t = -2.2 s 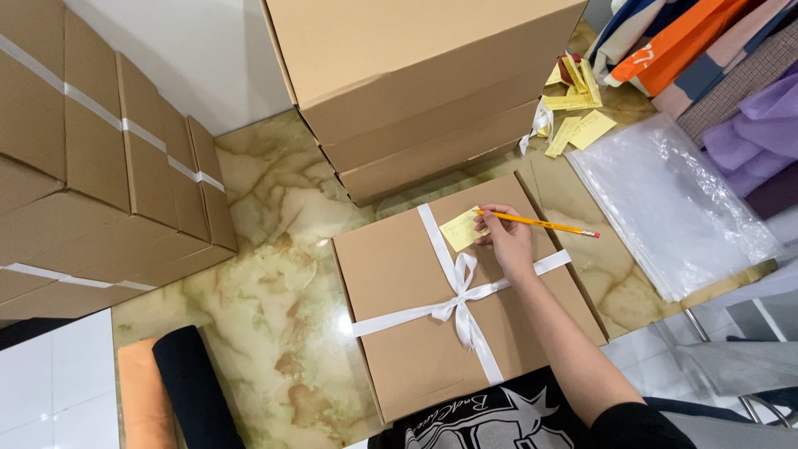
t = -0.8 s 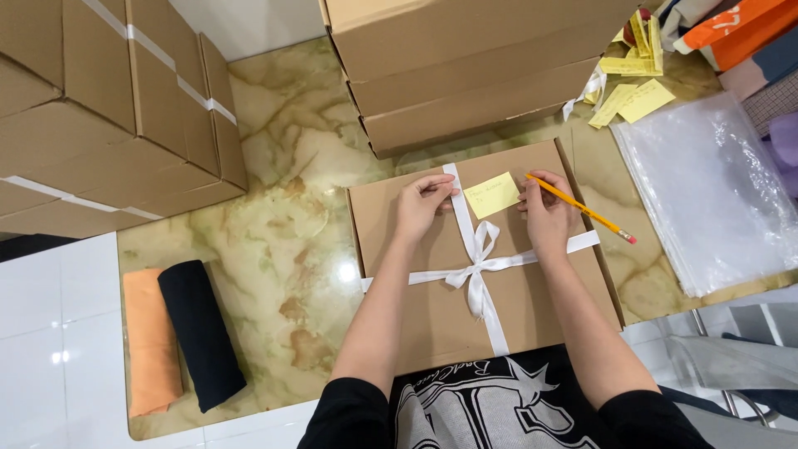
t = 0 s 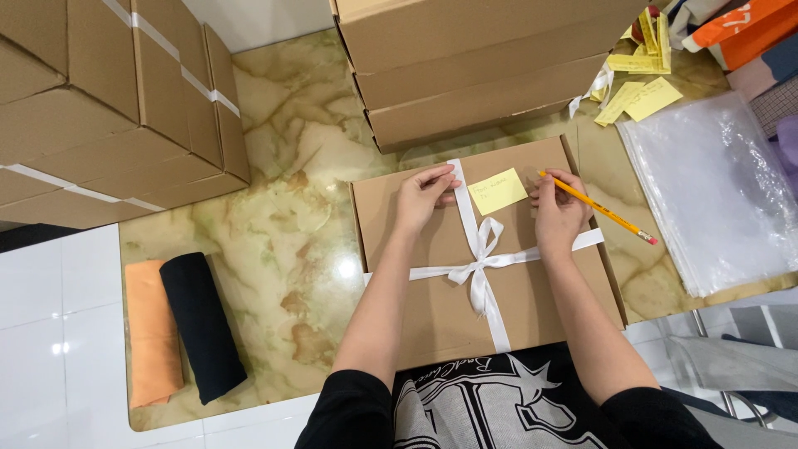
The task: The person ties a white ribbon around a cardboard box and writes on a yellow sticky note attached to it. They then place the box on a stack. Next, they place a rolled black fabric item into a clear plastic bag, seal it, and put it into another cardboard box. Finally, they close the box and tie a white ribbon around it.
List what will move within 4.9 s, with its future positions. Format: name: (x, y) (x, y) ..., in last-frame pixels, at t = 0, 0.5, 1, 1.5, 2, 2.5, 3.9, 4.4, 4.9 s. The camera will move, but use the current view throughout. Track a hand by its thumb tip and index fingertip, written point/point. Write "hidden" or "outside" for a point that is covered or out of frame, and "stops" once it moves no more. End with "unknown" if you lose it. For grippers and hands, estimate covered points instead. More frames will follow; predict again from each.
yellow pencil: (597, 207) (596, 207) (600, 207) (583, 204) (563, 197) (560, 198) (562, 198) stops
left hand: (452, 178)/(452, 167) (454, 180)/(454, 169) (442, 169)/(447, 173) (452, 178)/(451, 170) (445, 174)/(448, 169) (432, 174)/(445, 173) (449, 178)/(442, 174) stops
right hand: (548, 176)/(548, 173) (548, 176)/(547, 173) (550, 176)/(550, 173) (523, 182)/(527, 174) (504, 197)/(503, 190) (504, 197)/(501, 192) (506, 199)/(503, 194) (509, 198)/(506, 194) (511, 195)/(508, 190)

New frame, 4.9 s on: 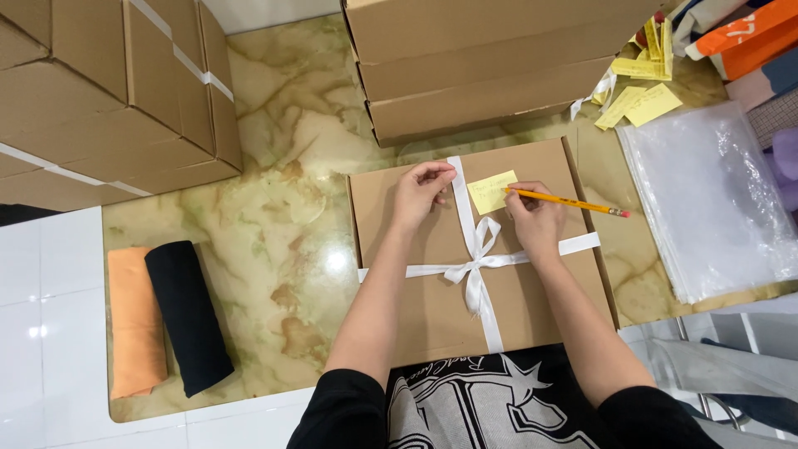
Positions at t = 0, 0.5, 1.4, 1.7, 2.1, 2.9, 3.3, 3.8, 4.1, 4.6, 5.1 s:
yellow pencil: (567, 202) (586, 197) (608, 167) (619, 170) stops
left hand: (454, 175)/(450, 167) (453, 168)/(451, 167) (446, 177)/(447, 167) (445, 180)/(446, 166) (448, 198)/(449, 184) (459, 209)/(460, 191) (462, 215)/(462, 181) (464, 221)/(463, 186) (464, 221)/(464, 191) (467, 227)/(465, 200) (466, 229)/(469, 211)
right hand: (511, 195)/(508, 190) (526, 186)/(522, 182) (597, 186)/(619, 177) (553, 173)/(557, 161) (510, 184)/(514, 176) (503, 188)/(507, 183) (501, 190)/(506, 184) (499, 191)/(513, 173) (505, 189)/(518, 169) (482, 209)/(476, 205) (481, 190)/(472, 184)

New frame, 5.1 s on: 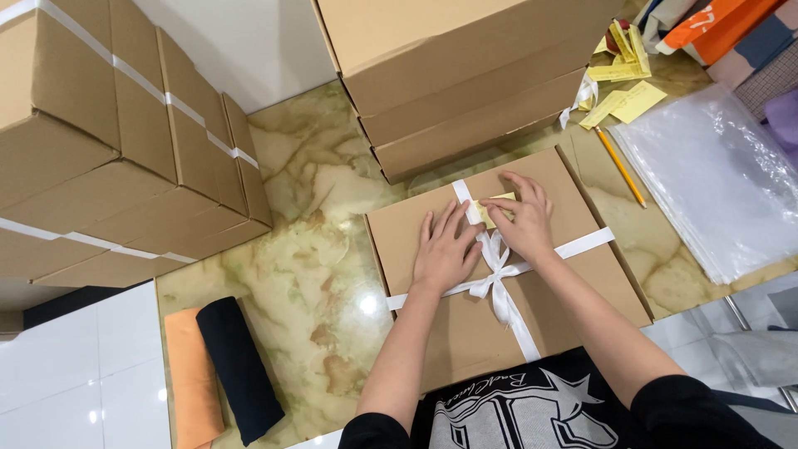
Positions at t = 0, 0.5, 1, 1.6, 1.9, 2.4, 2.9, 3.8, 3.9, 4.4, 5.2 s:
yellow sticky note: (496, 208) (496, 204) (493, 210) (497, 209) (497, 209) (497, 209) (497, 209) (253, 200) (171, 147) outside outside
cardboard box tied with white ribbon: (497, 274) (497, 274) (497, 274) (497, 274) (497, 274) (493, 267) (500, 275) (296, 310) (241, 291) outside outside
left hand: (482, 246)/(482, 229) (481, 247)/(489, 231) (475, 232)/(462, 201) (476, 238)/(469, 206) (478, 238)/(461, 200) (423, 273)/(399, 254) (417, 313)/(400, 319) outside outside outside outside
right hand: (490, 208)/(481, 203) (484, 217)/(474, 203) (485, 224)/(493, 172) (523, 208)/(535, 169) (582, 223)/(598, 198) (599, 265)/(613, 268) (611, 272)/(611, 267) (524, 267)/(493, 211) (501, 238)/(477, 207) outside/(14, 10) outside

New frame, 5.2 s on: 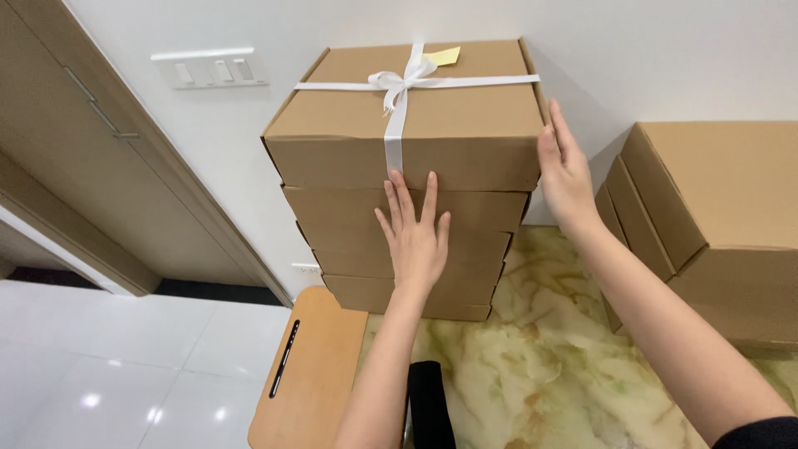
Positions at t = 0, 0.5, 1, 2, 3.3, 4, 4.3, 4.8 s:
cardboard box tied with white ribbon: (405, 110) (412, 136) (412, 136) hidden hidden hidden hidden hidden
left hand: (445, 215)/(433, 175) (454, 220)/(437, 186) (579, 439)/(562, 413) outside outside outside outside outside
right hand: (547, 126)/(556, 101) (495, 210)/(540, 170) outside/(659, 430) outside outside outside outside outside

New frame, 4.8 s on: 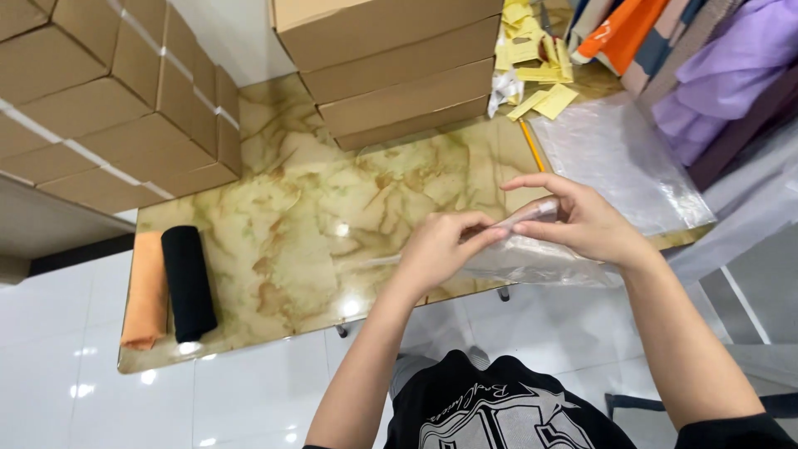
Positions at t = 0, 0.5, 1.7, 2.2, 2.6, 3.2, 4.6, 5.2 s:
clear plastic bag: (517, 256) (467, 266) (465, 292) (466, 280) (409, 294) (325, 330) (348, 325) (350, 343)
left hand: (503, 235)/(501, 233) (466, 233)/(459, 227) (484, 225)/(474, 225) (445, 266)/(438, 271) (340, 319)/(336, 323) outside outside outside
right hand: (518, 235)/(504, 187) (475, 224)/(468, 218) (483, 212)/(483, 219) (480, 206)/(478, 213) (387, 239)/(386, 246) (292, 281)/(294, 287) (298, 294)/(296, 303) (291, 298)/(286, 305)

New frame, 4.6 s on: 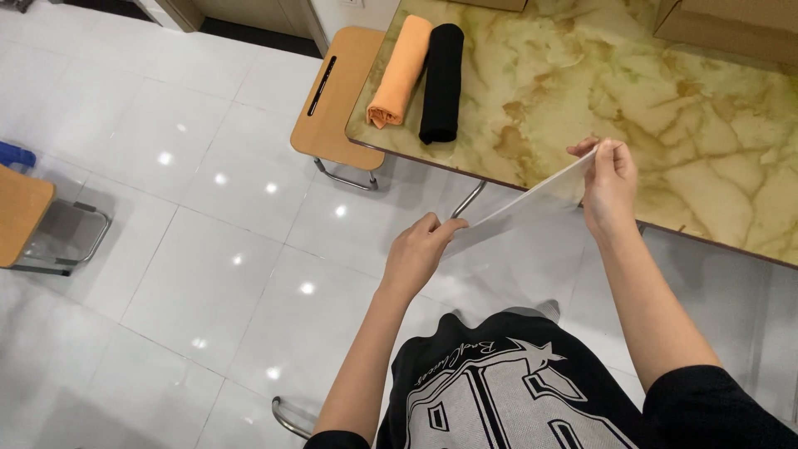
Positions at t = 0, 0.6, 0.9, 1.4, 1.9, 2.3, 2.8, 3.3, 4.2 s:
clear plastic bag: (521, 215) (513, 229) (508, 225) (492, 245) (487, 256) (492, 258) (631, 147) (672, 92) (626, 41)
left hand: (445, 237)/(462, 226) (446, 238)/(456, 234) (450, 231)/(454, 231) (437, 244)/(435, 247) (401, 267)/(421, 225) (407, 281)/(435, 227) (525, 225)/(639, 150) (589, 196)/(666, 164) (659, 155)/(727, 99)
right hand: (611, 140)/(597, 148) (597, 141)/(584, 145) (527, 169)/(522, 168) (495, 246)/(493, 218) (466, 290)/(467, 272) (486, 273)/(479, 221) (647, 142)/(626, 143) (627, 167)/(688, 117) (670, 42)/(624, 47)

